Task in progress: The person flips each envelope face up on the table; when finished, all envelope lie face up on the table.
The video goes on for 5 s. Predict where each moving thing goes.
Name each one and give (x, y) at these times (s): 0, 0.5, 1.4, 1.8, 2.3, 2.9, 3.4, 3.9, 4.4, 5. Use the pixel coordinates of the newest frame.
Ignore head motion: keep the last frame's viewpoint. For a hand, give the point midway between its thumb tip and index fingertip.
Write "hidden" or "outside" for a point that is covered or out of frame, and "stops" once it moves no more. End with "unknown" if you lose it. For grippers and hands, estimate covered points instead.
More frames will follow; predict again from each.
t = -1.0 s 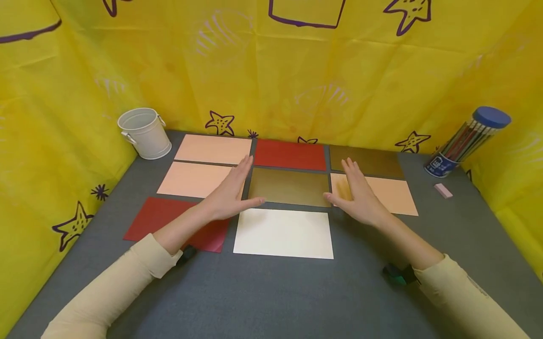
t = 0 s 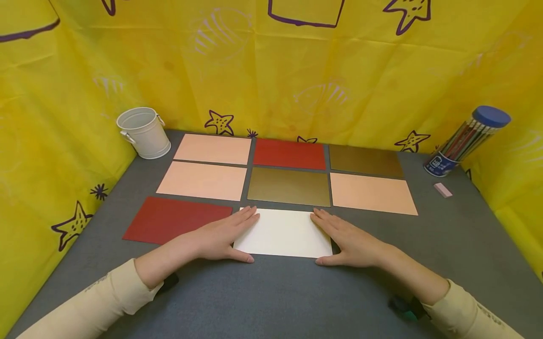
white envelope: (283, 232) (283, 232) (287, 219) (292, 208) (285, 234) (286, 262) (290, 218) (287, 222) (287, 237) (286, 238)
left hand: (253, 237) (253, 238) (252, 227) (253, 214) (271, 224) (283, 203) (251, 179) (239, 206) (241, 224) (242, 226)
right hand: (311, 239) (312, 240) (318, 227) (322, 204) (310, 205) (295, 215) (306, 237) (323, 222) (324, 227) (324, 228)

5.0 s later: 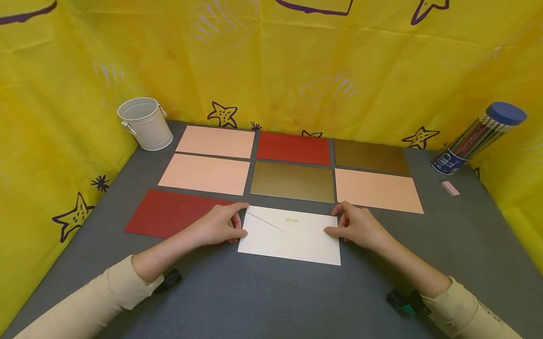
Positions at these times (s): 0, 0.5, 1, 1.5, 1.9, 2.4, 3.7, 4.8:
red envelope: (178, 216) (178, 216) (178, 216) (178, 216) (179, 218) (180, 219) (180, 209) (204, 181)
left hand: (245, 222) (234, 222) (172, 216) (140, 218) (145, 217) (144, 219) (146, 218) (175, 206)
right hand: (328, 226) (305, 218) (252, 219) (215, 232) (209, 231) (208, 235) (207, 221) (213, 189)

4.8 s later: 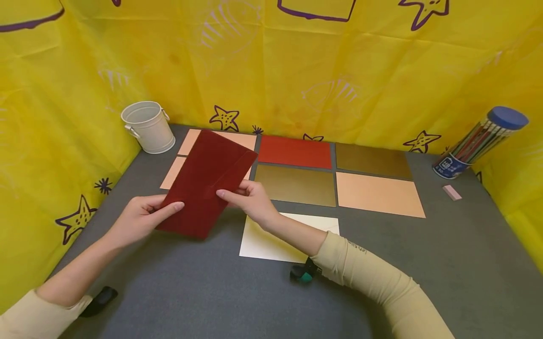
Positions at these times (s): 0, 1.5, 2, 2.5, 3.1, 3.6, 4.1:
red envelope: (206, 184) (186, 205) (183, 213) (186, 218) (187, 222) stops
left hand: (177, 208) (134, 193) (135, 205) (138, 213) (139, 218) (154, 199) (164, 182)
right hand: (214, 192) (229, 208) (226, 206) (229, 209) (231, 211) (235, 200) (236, 186)

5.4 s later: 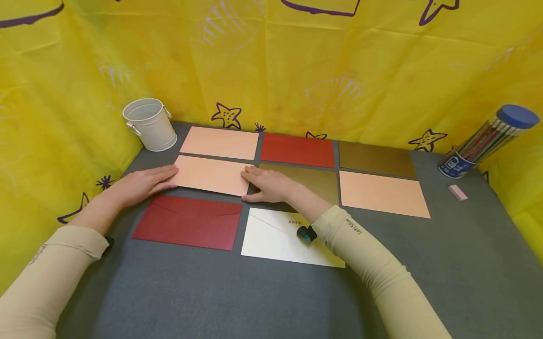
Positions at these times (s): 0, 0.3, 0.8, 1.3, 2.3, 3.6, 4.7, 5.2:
pink envelope: (209, 175) (209, 172) (207, 166) (216, 172) (240, 219) (206, 175) stops
left hand: (169, 179) (165, 172) (159, 156) (173, 160) (210, 173) (158, 177) (169, 171) (243, 181)
right hand: (238, 187) (238, 181) (241, 171) (251, 156) (233, 183) (241, 173) (256, 173) (294, 183)

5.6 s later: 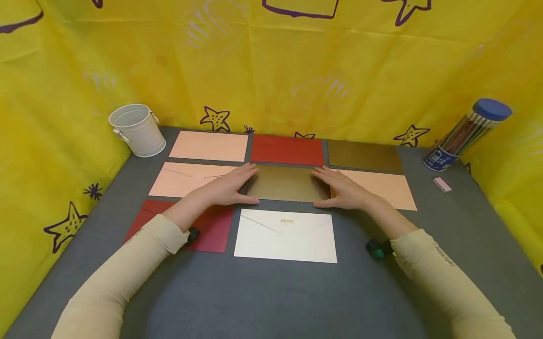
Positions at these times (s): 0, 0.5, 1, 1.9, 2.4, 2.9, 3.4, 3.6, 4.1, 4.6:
gold envelope: (288, 184) (288, 184) (287, 184) (287, 185) (289, 179) (290, 169) (291, 160) (292, 161) (297, 162) (282, 189)
left hand: (254, 185) (258, 188) (258, 189) (257, 190) (257, 186) (251, 176) (258, 170) (261, 171) (269, 178) (260, 158)
right hand: (311, 189) (316, 190) (315, 191) (316, 195) (320, 188) (321, 170) (318, 167) (306, 172) (288, 183) (288, 209)

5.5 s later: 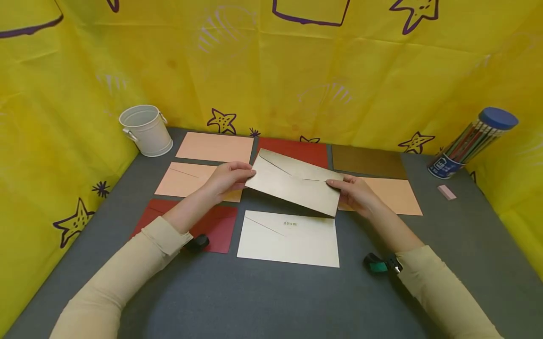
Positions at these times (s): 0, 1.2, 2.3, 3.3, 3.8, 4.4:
left hand: (250, 170) (247, 188) (254, 192) (341, 201) (346, 202) (347, 202)
right hand: (326, 182) (321, 181) (339, 180) (395, 200) unknown

